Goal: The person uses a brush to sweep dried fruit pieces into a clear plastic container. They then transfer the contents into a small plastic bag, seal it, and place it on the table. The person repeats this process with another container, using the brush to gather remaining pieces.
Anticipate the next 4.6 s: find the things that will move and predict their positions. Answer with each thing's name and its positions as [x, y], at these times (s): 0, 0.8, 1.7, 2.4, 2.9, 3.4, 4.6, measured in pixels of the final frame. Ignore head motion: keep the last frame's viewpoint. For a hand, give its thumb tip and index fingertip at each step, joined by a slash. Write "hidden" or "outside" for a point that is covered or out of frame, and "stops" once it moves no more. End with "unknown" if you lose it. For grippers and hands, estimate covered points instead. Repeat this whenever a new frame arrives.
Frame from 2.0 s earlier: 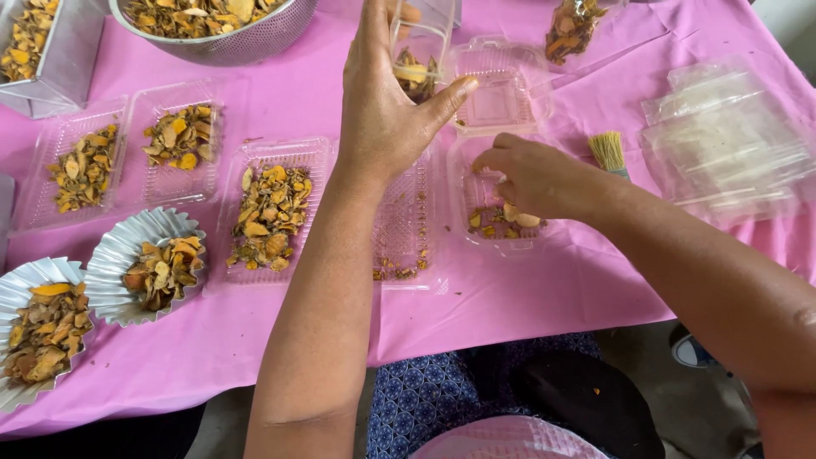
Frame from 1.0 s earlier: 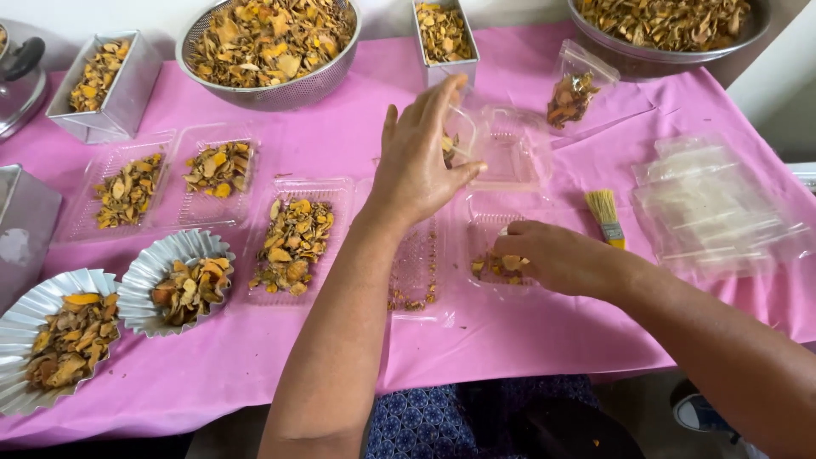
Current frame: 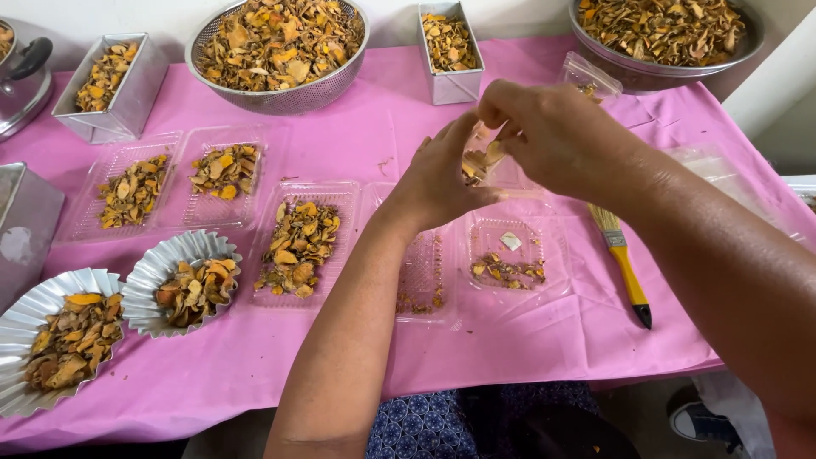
small clear zip bag of dried slices: [479, 156] [478, 147] [447, 140] [457, 162] [456, 165] [465, 167] [477, 156]
left hand: [502, 197]/[496, 123] [517, 179]/[501, 97] [487, 166]/[458, 106] [468, 192]/[469, 95] [471, 196]/[470, 104] [482, 207]/[474, 105] [510, 195]/[488, 100]

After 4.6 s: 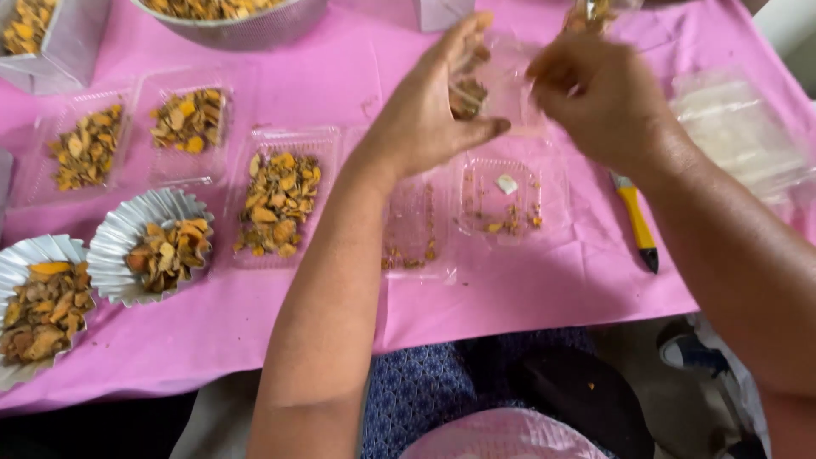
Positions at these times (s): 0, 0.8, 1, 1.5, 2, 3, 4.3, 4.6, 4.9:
small clear zip bag of dried slices: [469, 87] [466, 98] [467, 97] [468, 98] [465, 99] [466, 102] [480, 100] [480, 102] [459, 103]
clear hinged clamshell container: [506, 150] [506, 150] [506, 150] [506, 150] [506, 150] [506, 150] [506, 150] [506, 150] [512, 130]
left hand: [507, 133]/[482, 14] [481, 134]/[474, 24] [484, 137]/[476, 22] [481, 139]/[477, 31] [479, 137]/[471, 26] [473, 140]/[474, 29] [481, 152]/[487, 37] [479, 150]/[487, 35] [471, 144]/[470, 23]
right hand: [544, 96]/[536, 95] [524, 206]/[519, 216] [534, 186]/[540, 196] [518, 173]/[515, 180] [511, 174]/[498, 173] [517, 188]/[519, 196] [551, 205]/[552, 212] [549, 142]/[543, 142] [549, 137]/[556, 137]

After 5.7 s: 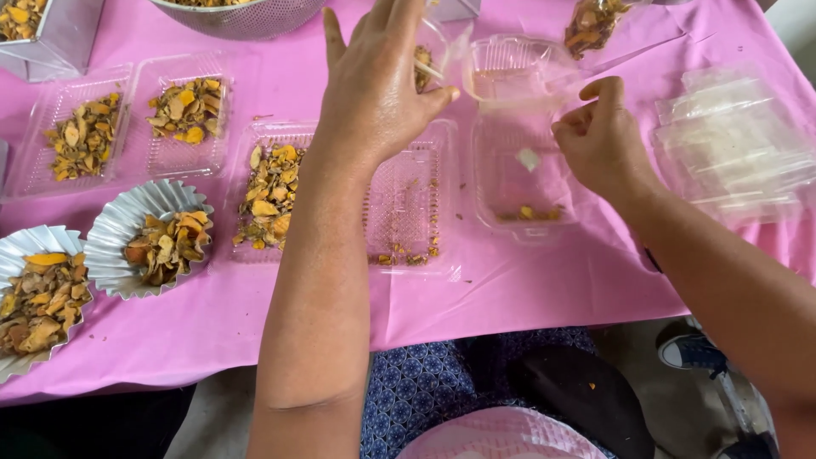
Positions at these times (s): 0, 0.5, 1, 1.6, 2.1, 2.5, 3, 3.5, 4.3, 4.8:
small clear zip bag of dried slices: [430, 64] [464, 96] [484, 104] [483, 91] [415, 41] [420, 42] outside hidden hidden hidden
clear hinged clamshell container: [520, 121] [529, 136] [529, 136] [529, 136] [516, 130] [511, 139] [518, 20] [407, 77] [459, 102] [532, 103]
left hand: [454, 105]/outside [475, 135]/[480, 13] [483, 146]/[501, 33] [513, 138]/[502, 11] [459, 76]/outside [466, 73]/[422, 8] [402, 14]/outside [350, 17]/outside [364, 127]/[332, 117] unknown
right hand: [566, 124]/[585, 101] [550, 214]/[557, 220] [546, 215]/[552, 213] [577, 33]/[579, 34] [541, 106]/[569, 87] [540, 115]/[563, 107] [592, 15]/[624, 10] [511, 64]/[551, 53] [529, 95]/[591, 27] [648, 16]/[610, 6]

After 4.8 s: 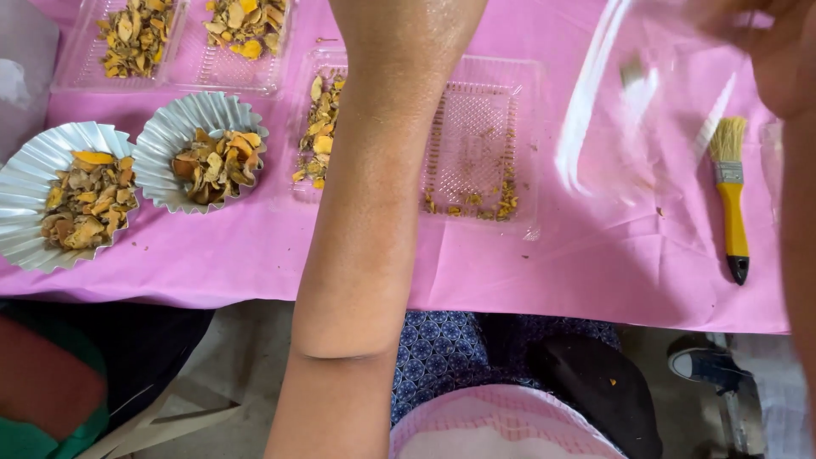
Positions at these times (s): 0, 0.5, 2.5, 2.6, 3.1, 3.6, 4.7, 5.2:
small clear zip bag of dried slices: hidden [532, 10] [545, 39] [536, 27] [530, 5] [520, 10] [709, 138] [675, 254]
clear hinged clamshell container: [644, 77] [617, 145] stops
right hand: outside [655, 78]/[680, 31] outside/[711, 2] [633, 62]/[626, 77] [538, 200]/[513, 225] [573, 153]/[560, 153] [805, 65]/[788, 61] [786, 216]/outside

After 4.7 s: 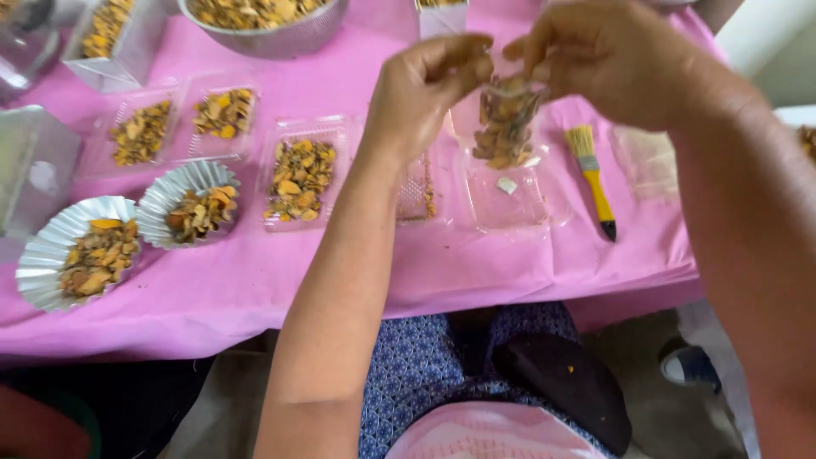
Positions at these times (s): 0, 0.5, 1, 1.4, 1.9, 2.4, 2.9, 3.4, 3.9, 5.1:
small clear zip bag of dried slices: [506, 117] [482, 180] [502, 193] [521, 206] [510, 228] [533, 237] [531, 234] [521, 222] [528, 235] [505, 189]
left hand: [488, 68]/[490, 47] [455, 136]/[460, 131] [465, 141]/[469, 146] [478, 173]/[483, 168] [492, 189]/[492, 183] [515, 205]/[515, 188] [504, 191]/[502, 180] [490, 190]/[491, 178] [507, 209]/[503, 192] [466, 179]/[467, 160]
right hand: [541, 68]/[529, 67] [526, 142]/[543, 143] [532, 147]/[530, 128] [544, 154]/[557, 143] [516, 204]/[515, 177] [529, 198]/[535, 181] [560, 199]/[546, 184] [580, 195]/[557, 172] [557, 205]/[547, 192] [542, 230]/[544, 235]

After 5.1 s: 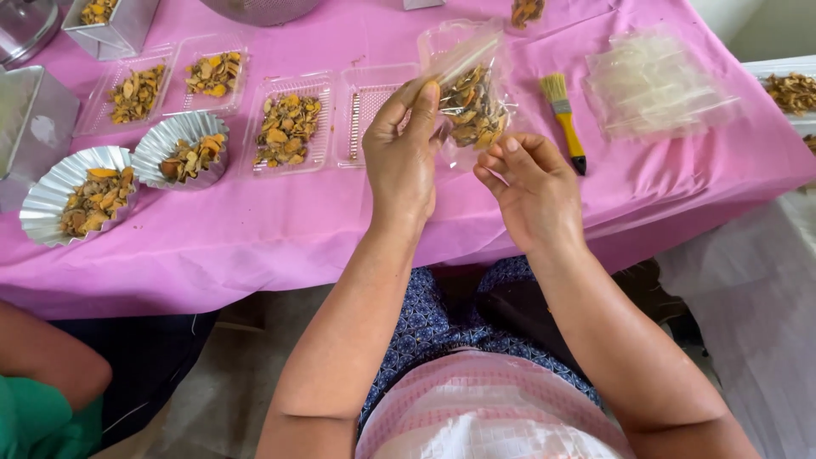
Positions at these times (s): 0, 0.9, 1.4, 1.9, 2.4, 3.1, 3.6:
small clear zip bag of dried slices: [469, 99] [478, 131] [480, 229] [483, 248] [484, 265] [493, 245] [494, 256]
left hand: [433, 89]/[434, 76] [471, 200]/[438, 118] [502, 267]/[476, 177] [512, 276]/[490, 207] [517, 288]/[493, 214] [512, 289]/[496, 217] [506, 292]/[520, 228]
right hand: [507, 144]/[509, 148] [518, 166]/[508, 159] [508, 227]/[515, 233] [519, 245]/[521, 250] [511, 252]/[512, 256] [506, 252]/[497, 244] [524, 240]/[520, 174]

